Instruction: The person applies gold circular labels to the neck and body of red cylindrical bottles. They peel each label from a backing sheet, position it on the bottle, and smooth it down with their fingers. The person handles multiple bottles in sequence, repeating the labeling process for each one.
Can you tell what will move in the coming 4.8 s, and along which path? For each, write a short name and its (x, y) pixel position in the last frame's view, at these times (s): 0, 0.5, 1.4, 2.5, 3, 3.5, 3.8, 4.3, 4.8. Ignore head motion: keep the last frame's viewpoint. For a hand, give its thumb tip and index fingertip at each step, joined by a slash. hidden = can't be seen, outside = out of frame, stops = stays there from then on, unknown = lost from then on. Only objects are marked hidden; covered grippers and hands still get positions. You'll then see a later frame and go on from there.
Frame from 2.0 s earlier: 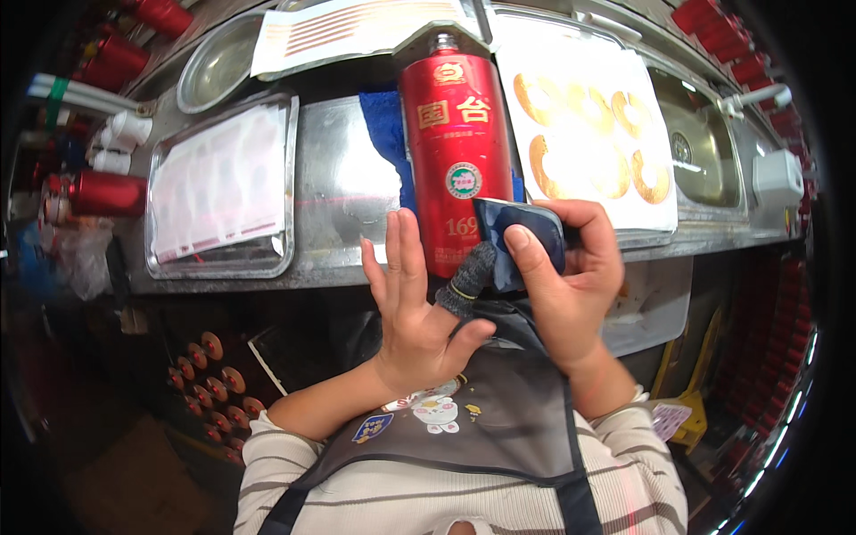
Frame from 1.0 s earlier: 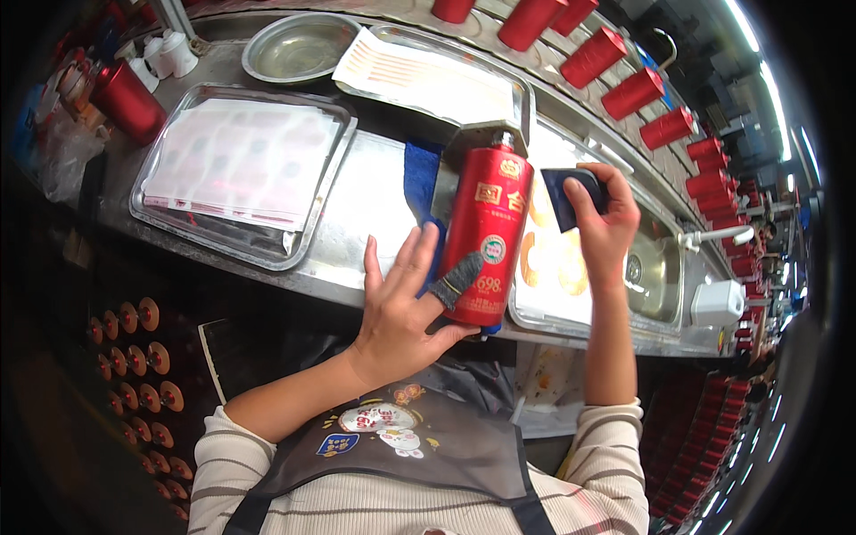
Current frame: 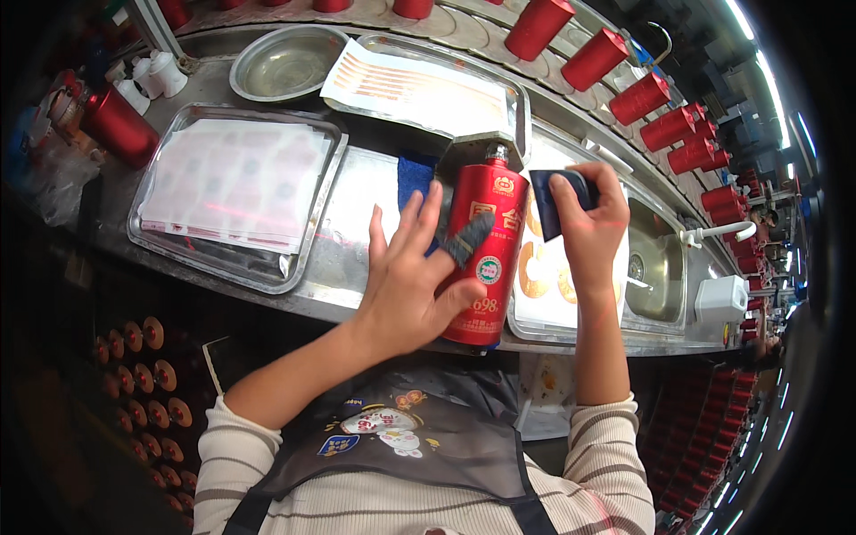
dark blue scraper: (556, 201) (517, 235) (534, 325) (534, 332) (556, 309) (545, 132) (650, 283) (528, 379) (521, 378)
thin gold strip label: hidden hidden hidden hidden hidden hidden (569, 207) (463, 323) (463, 323)
left hand: (487, 292)/(464, 244) (461, 354)/(441, 324) (456, 321)/(449, 268) (341, 68)/(315, 65) (332, 59)/(326, 42) (521, 48)/(526, 25) (524, 178)/(514, 127) (412, 311)/(395, 259) (430, 321)/(423, 255)
right hand: (552, 177)/(561, 178) (508, 262)/(507, 247) (528, 316)/(545, 309) (539, 293)/(525, 307) (561, 277)/(550, 280) (527, 86)/(522, 51) (616, 224)/(612, 236) (512, 324)/(514, 333) (510, 323)/(511, 332)

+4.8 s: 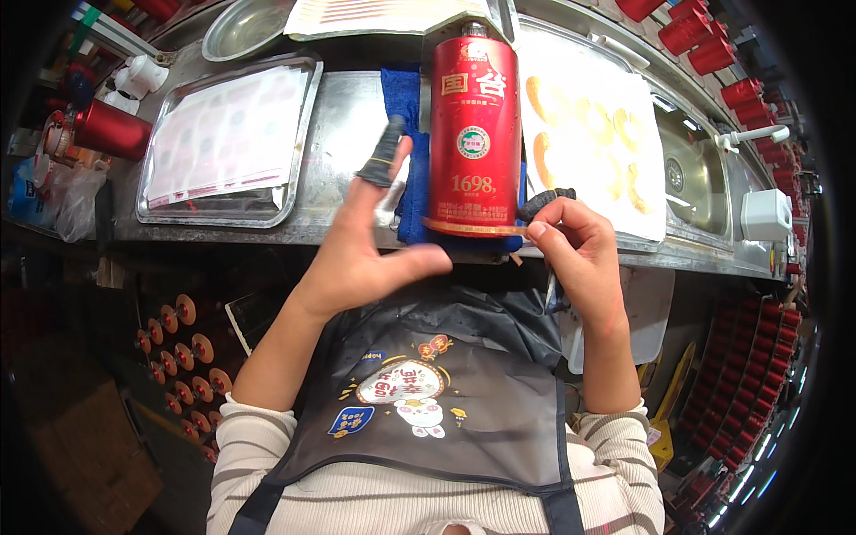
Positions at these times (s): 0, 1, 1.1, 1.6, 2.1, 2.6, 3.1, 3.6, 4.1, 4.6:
thin gold strip label: (475, 230) (476, 234) (476, 235) (477, 235) (485, 237) (475, 232) (507, 235) (487, 229) (498, 228) (486, 232)
left hand: (432, 229)/(411, 155) (452, 223)/(423, 143) (453, 222)/(424, 143) (445, 212)/(421, 144) (466, 230)/(430, 147) (498, 241)/(441, 160) (469, 223)/(442, 153) (493, 296)/(477, 266) (459, 277)/(432, 282) (462, 283)/(435, 260)
right hand: (530, 224)/(534, 236) (501, 228)/(523, 225) (501, 228)/(523, 225) (524, 212)/(526, 221) (506, 228)/(526, 228) (517, 226)/(535, 219) (531, 225)/(544, 214) (531, 229)/(545, 213) (522, 226)/(543, 215) (519, 225)/(521, 224)

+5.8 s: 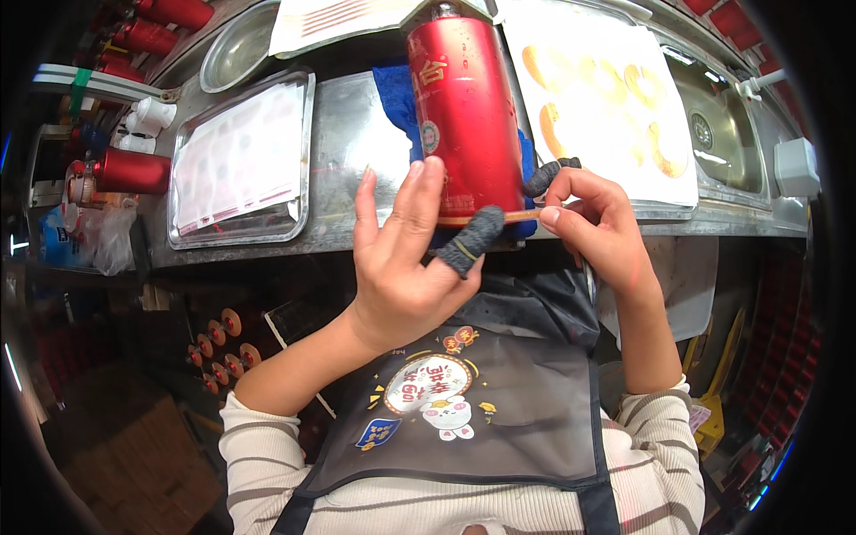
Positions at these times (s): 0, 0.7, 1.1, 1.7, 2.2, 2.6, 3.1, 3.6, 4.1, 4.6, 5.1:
red bottle with gold lettering: (464, 118) (464, 121) (464, 118) (465, 121) (464, 118) (459, 123) (464, 120) (457, 120) (459, 122) (448, 125) (431, 124)
dark blue scraper: (588, 281) (580, 291) (578, 279) (571, 292) (573, 278) (563, 286) (569, 285) (559, 280) (533, 290) (503, 301) (512, 291)
thin gold strip label: (508, 217) (486, 220) (511, 216) (483, 222) (480, 221) (480, 224) (496, 223) (488, 223) (493, 222) (494, 224) (475, 220)
left hand: (464, 253)/(475, 218) (442, 262)/(427, 224) (469, 251)/(479, 217) (448, 258)/(428, 218) (476, 241)/(495, 214) (468, 244)/(441, 186) (456, 253)/(457, 226) (482, 230)/(469, 168) (435, 260)/(428, 224) (427, 260)/(436, 223) (416, 240)/(453, 208)
right hand: (542, 216)/(552, 217) (538, 220)/(547, 225) (541, 209)/(547, 215) (530, 217)/(539, 223) (534, 214)/(539, 221) (523, 217)/(532, 224) (536, 219)/(540, 226) (526, 214)/(530, 220) (464, 215)/(528, 179) (474, 223)/(513, 187) (499, 211)/(499, 184)

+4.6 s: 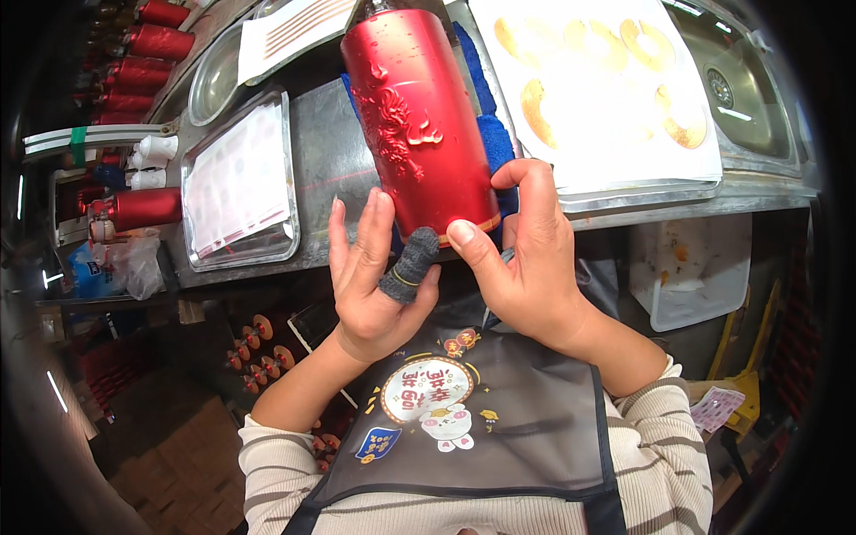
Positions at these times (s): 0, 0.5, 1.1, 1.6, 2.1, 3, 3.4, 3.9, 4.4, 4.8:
red bottle with gold lettering: (420, 123) (401, 126) (401, 125) (464, 106) (459, 131) (452, 131) (458, 130) (450, 140) (513, 141) (179, 435)
dark blue scraper: (492, 310) (505, 297) (486, 302) (551, 291) hidden hidden hidden hidden hidden hidden
thin gold strip label: (483, 225) (462, 222) (442, 231) (464, 233) (485, 236) (474, 236) (481, 243) (476, 245) (542, 239) hidden
left hand: (421, 265)/(421, 230) (405, 248)/(433, 214) (395, 251)/(416, 227) (507, 252)/(512, 236) (462, 243)/(452, 202) (445, 232)/(405, 182) (456, 268)/(435, 229) (275, 56)/(320, 74) outside (151, 400)/(152, 392)
right hand: (453, 230)/(497, 182) (484, 211)/(483, 180) (459, 216)/(471, 185) (553, 225)/(551, 194) (523, 270)/(525, 242) (486, 296)/(459, 270) (495, 290)/(482, 271) (573, 262)/(575, 241) (512, 268)/(548, 157) (335, 316)/(250, 294)

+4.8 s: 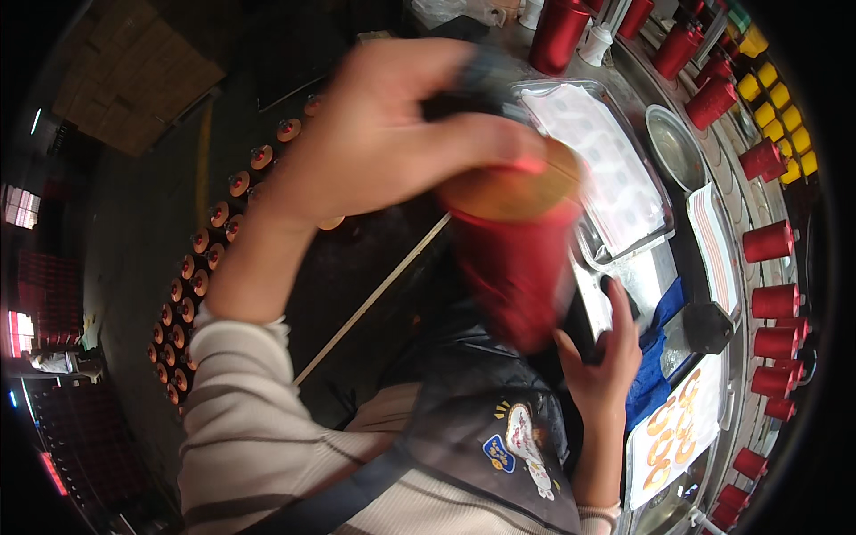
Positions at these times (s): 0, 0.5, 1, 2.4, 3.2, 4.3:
red bottle with gold lettering: (515, 247) (410, 174) (418, 178) (448, 189) stops
plain red bottle: (558, 33) (558, 33) (558, 33) (678, 296) (685, 313) (678, 310)
left hand: (530, 146)/(519, 133) (414, 171)/(403, 168) (412, 173)/(403, 171) (679, 336)/(707, 278) (672, 338)/(712, 277) (611, 237)/(615, 233)
right hand: (569, 337)/(609, 282) (575, 368)/(609, 330) (563, 365)/(593, 333) (627, 335)/(686, 310) (630, 378)/(665, 357) (639, 386)/(662, 366)

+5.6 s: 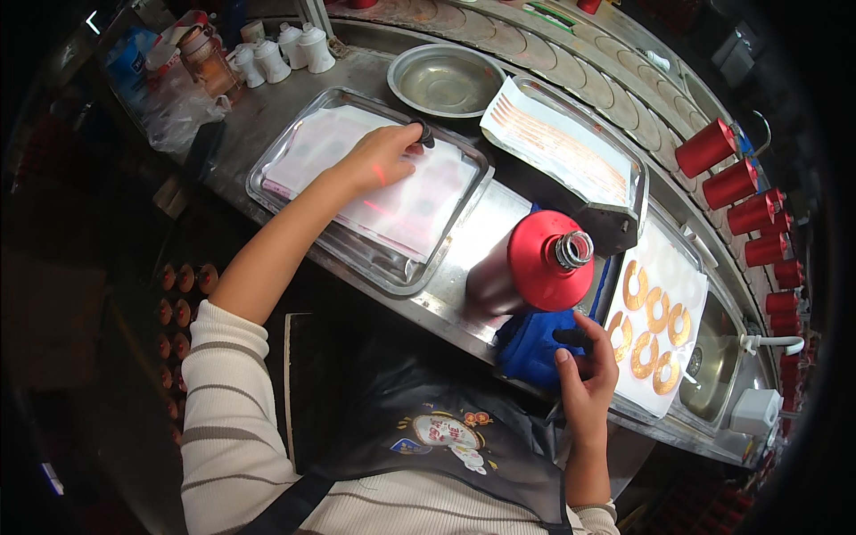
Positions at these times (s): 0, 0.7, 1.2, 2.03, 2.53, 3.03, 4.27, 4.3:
dark blue scraper: hidden hidden hidden hidden (608, 504) (628, 466) (606, 442) (596, 448)
white cover paper sheet: (370, 185) (370, 185) (367, 181) (714, 303) (644, 461) hidden hidden hidden
gold ring label: (678, 324) (678, 324) (678, 324) (678, 324) (678, 324) (678, 324) (586, 359) (576, 364)
left hand: (410, 166)/(412, 147) (433, 174)/(441, 154) (412, 159)/(418, 152) (649, 70)/(694, 62) (433, 149)/(464, 93) (478, 307)/(469, 163) (502, 376)/(508, 349) (522, 393)/(528, 371)
right hand: (559, 354)/(577, 316) (563, 354)/(579, 318) (565, 355)/(582, 319) (640, 200)/(701, 110) (634, 495)/(630, 491) (659, 450)/(662, 448) (631, 376)/(628, 358) (613, 384)/(610, 363)

